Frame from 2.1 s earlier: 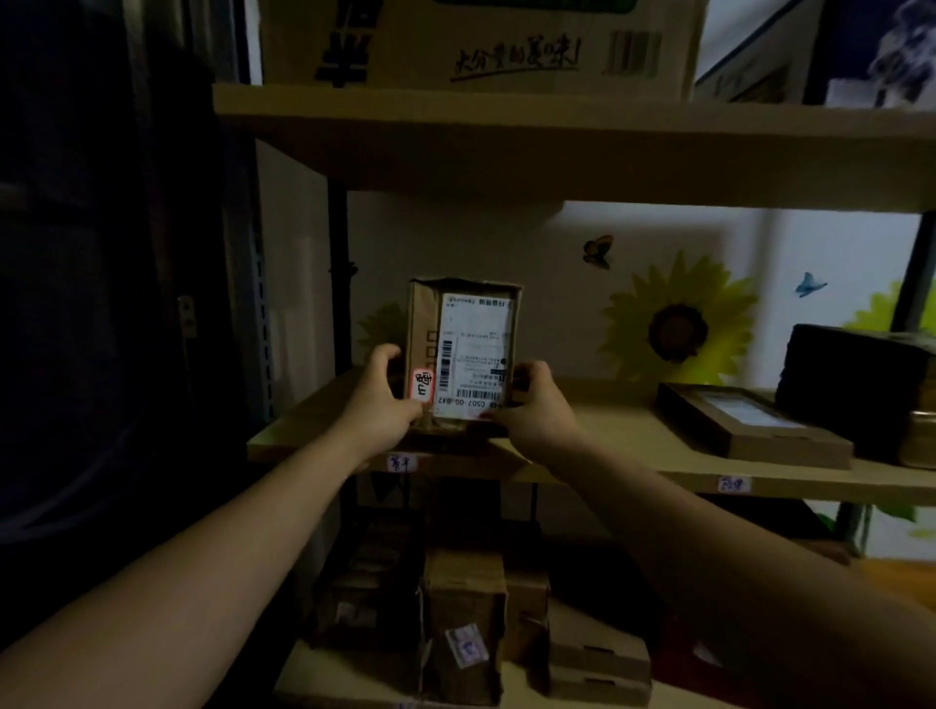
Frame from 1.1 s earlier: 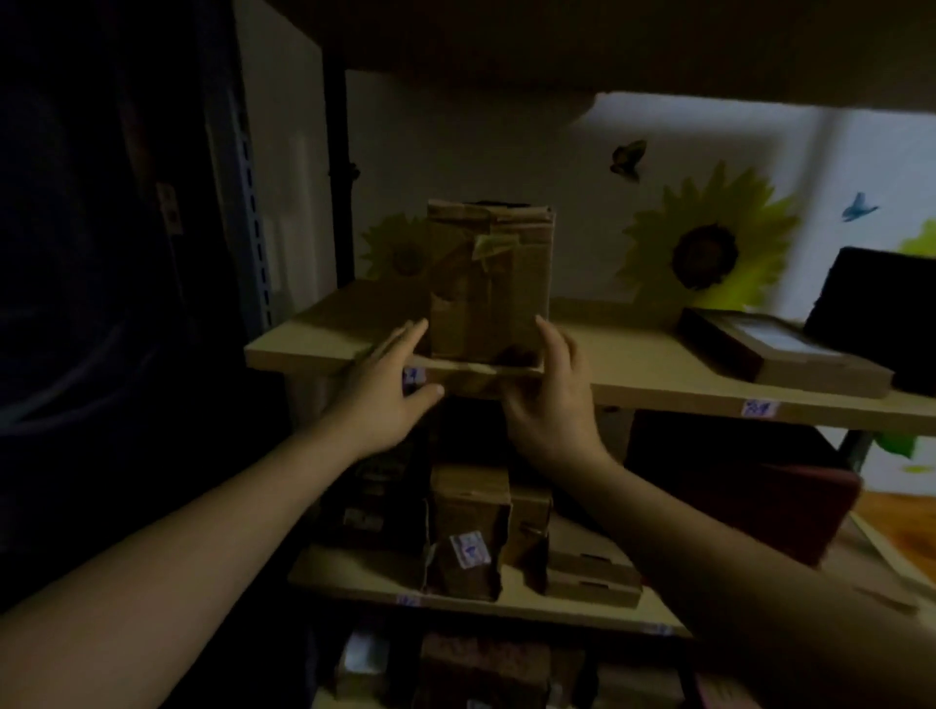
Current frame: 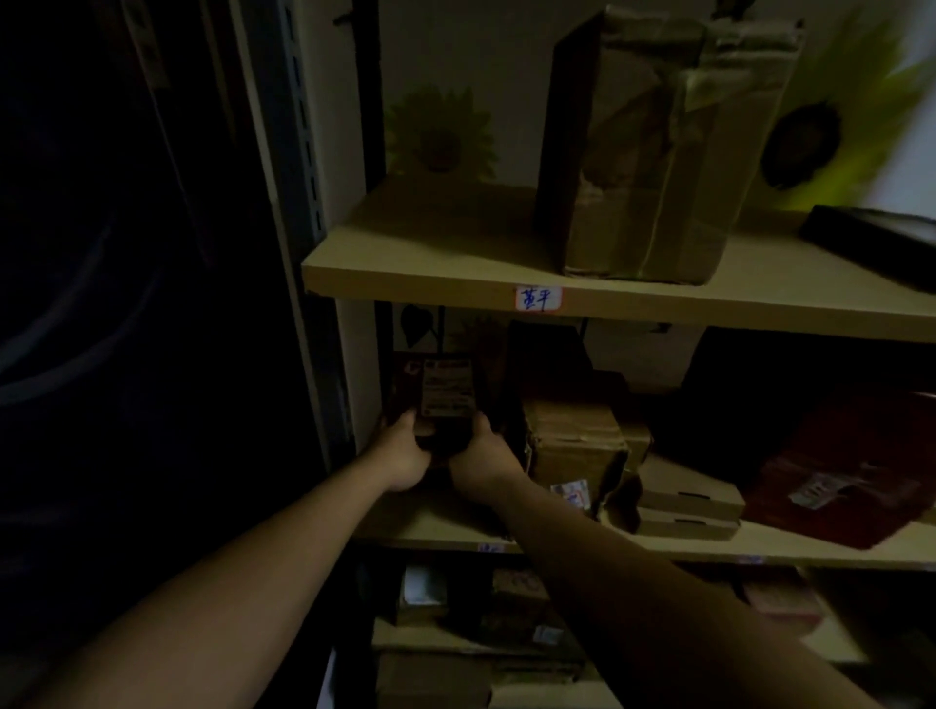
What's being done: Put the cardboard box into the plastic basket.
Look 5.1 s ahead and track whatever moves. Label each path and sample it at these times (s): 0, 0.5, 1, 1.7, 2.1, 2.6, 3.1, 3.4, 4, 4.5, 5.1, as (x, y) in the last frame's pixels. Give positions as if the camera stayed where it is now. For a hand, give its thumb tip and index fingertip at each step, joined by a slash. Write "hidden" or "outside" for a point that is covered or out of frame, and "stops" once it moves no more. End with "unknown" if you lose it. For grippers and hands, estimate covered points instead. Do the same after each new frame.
cardboard box with two white labels: (437, 398) (427, 433) (430, 470) (431, 449) (415, 442) stops
long cardboard box with white and yellow label: (570, 436) (570, 436) (570, 436) (570, 436) (559, 444) (570, 436) (579, 479) (558, 461) (543, 463) (548, 459) (570, 469)
left hand: (433, 446)/(427, 406) (399, 472)/(378, 443) (395, 552)/(378, 496) (407, 509)/(415, 433) (555, 417)/(525, 385) (574, 509)/(522, 466) (584, 592)/(530, 527) (542, 531)/(496, 466) (602, 580)/(502, 472) (506, 541)/(447, 481) (515, 542)/(500, 478)
right hand: (449, 449)/(468, 406) (458, 483)/(481, 451) (465, 550)/(474, 506) (444, 520)/(450, 455) (584, 449)/(610, 390) (615, 530)/(632, 453) (613, 607)/(625, 515) (614, 590)/(623, 489) (611, 638)/(584, 525) (599, 584)/(619, 492) (631, 584)/(661, 491)

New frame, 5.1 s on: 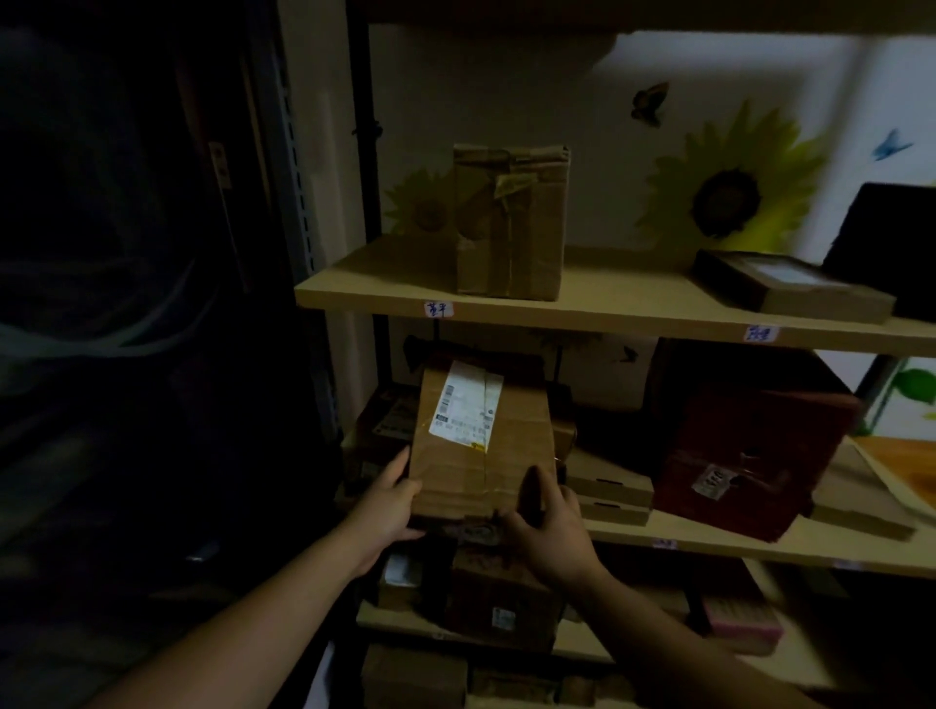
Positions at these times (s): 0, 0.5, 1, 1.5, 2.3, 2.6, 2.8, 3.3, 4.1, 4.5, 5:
long cardboard box with white and yellow label: (481, 439) (485, 435) (488, 435) (479, 452) (447, 433) stops
small square cardboard box with red stickers: (563, 431) (563, 431) (563, 431) (563, 431) (564, 416) (560, 421) (565, 420) (564, 401) (595, 399) (601, 416) (595, 415)
left hand: (422, 475)/(421, 436) (426, 459)/(428, 431) (425, 439)/(425, 424) (440, 484)/(449, 455) (556, 434)/(540, 404) (552, 423)/(545, 410) (554, 413)/(538, 410) (563, 429)/(545, 417) (563, 433)/(514, 398) (571, 420)/(548, 411) (560, 438)/(509, 412)
right hand: (500, 508)/(540, 453) (506, 488)/(543, 441) (498, 488)/(537, 443) (505, 524)/(518, 465) (566, 440)/(584, 406) (547, 452)/(549, 434) (558, 436)/(561, 422) (583, 445)/(593, 409) (625, 439)/(648, 406) (631, 429)/(646, 402) (623, 449)/(625, 419)

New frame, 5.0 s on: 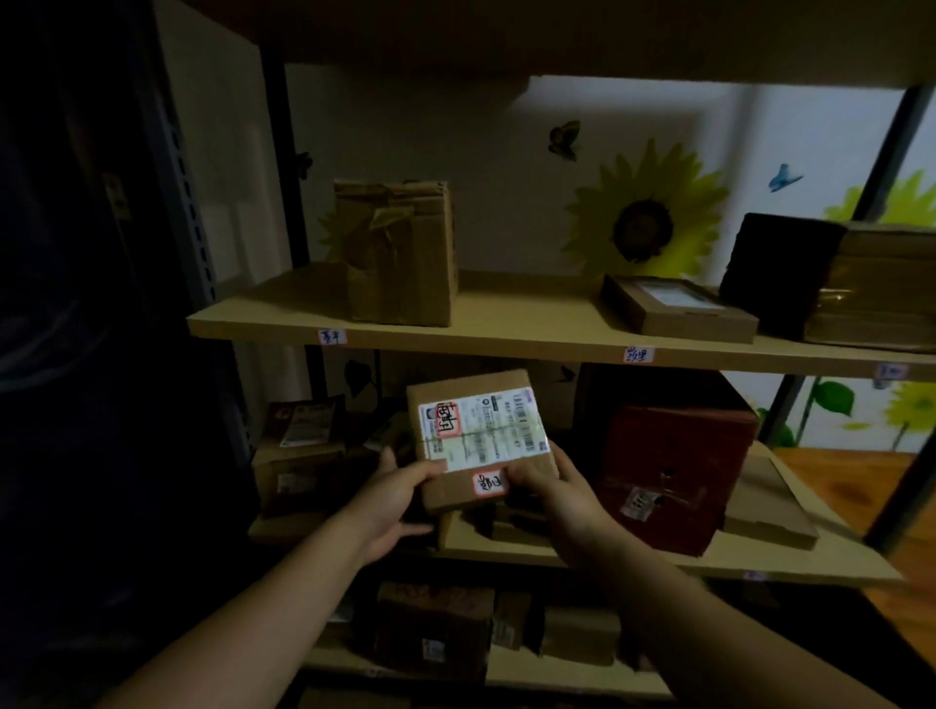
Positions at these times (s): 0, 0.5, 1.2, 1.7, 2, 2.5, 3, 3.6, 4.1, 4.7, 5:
small square cardboard box with red stickers: (481, 439) (539, 436) outside hidden hidden outside outside outside outside outside outside
left hand: (447, 462)/(408, 437) (495, 484)/(455, 440) (760, 691)/(728, 552) outside unknown
right hand: (506, 472)/(515, 441) (568, 477)/(580, 424) outside unknown

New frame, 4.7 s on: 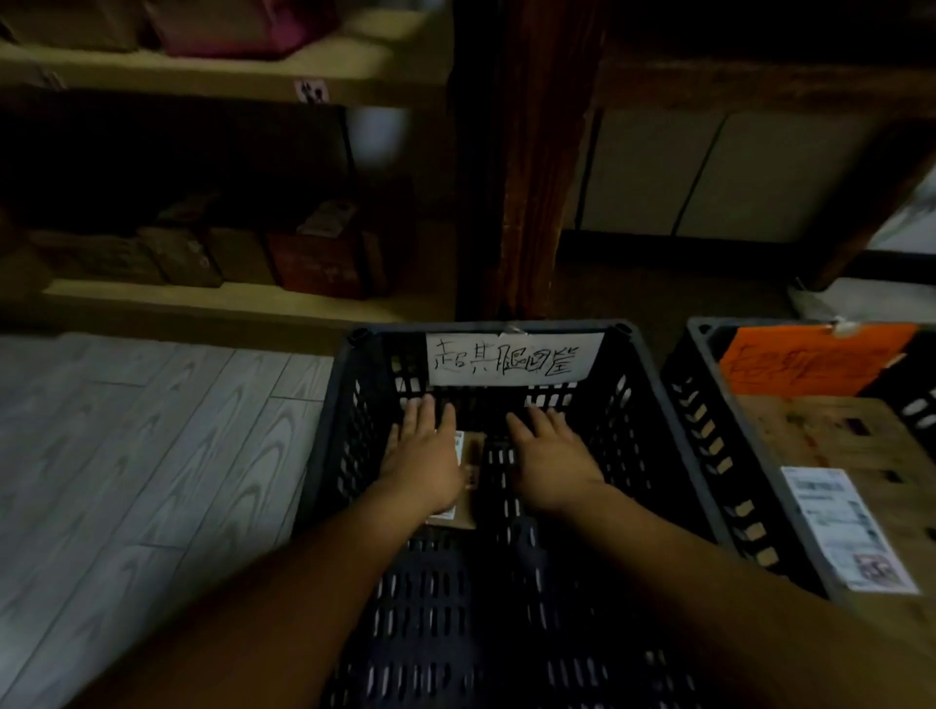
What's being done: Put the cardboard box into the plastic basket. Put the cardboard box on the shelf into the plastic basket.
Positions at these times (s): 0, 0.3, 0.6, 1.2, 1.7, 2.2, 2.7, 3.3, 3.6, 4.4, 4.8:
black plastic basket with white label: (505, 541) (507, 551) (509, 544) (439, 354) stops
left hand: (464, 460)/(445, 392) (411, 451)/(392, 378) (422, 420)/(394, 363) (217, 86)/(214, 30) unknown
right hand: (509, 464)/(511, 403) (613, 441)/(615, 384) (630, 419)/(636, 365) (544, 65)/(549, 31) unknown

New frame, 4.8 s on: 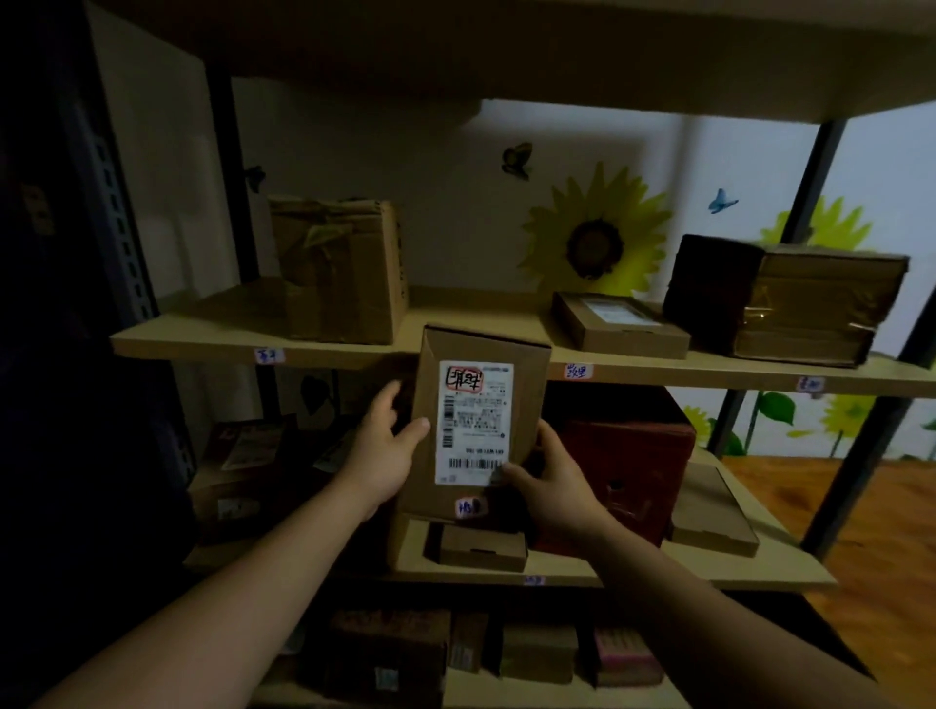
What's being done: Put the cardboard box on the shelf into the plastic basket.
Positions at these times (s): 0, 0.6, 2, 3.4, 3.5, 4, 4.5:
flat cardboard mailer box: (475, 427) (483, 398) (552, 389) outside outside outside outside
left hand: (425, 413)/(395, 376) (428, 380)/(390, 359) (493, 433)/(475, 354) outside outside outside outside
right hand: (502, 460)/(517, 409) (535, 441)/(590, 408) (642, 447)/(651, 396) outside outside outside outside

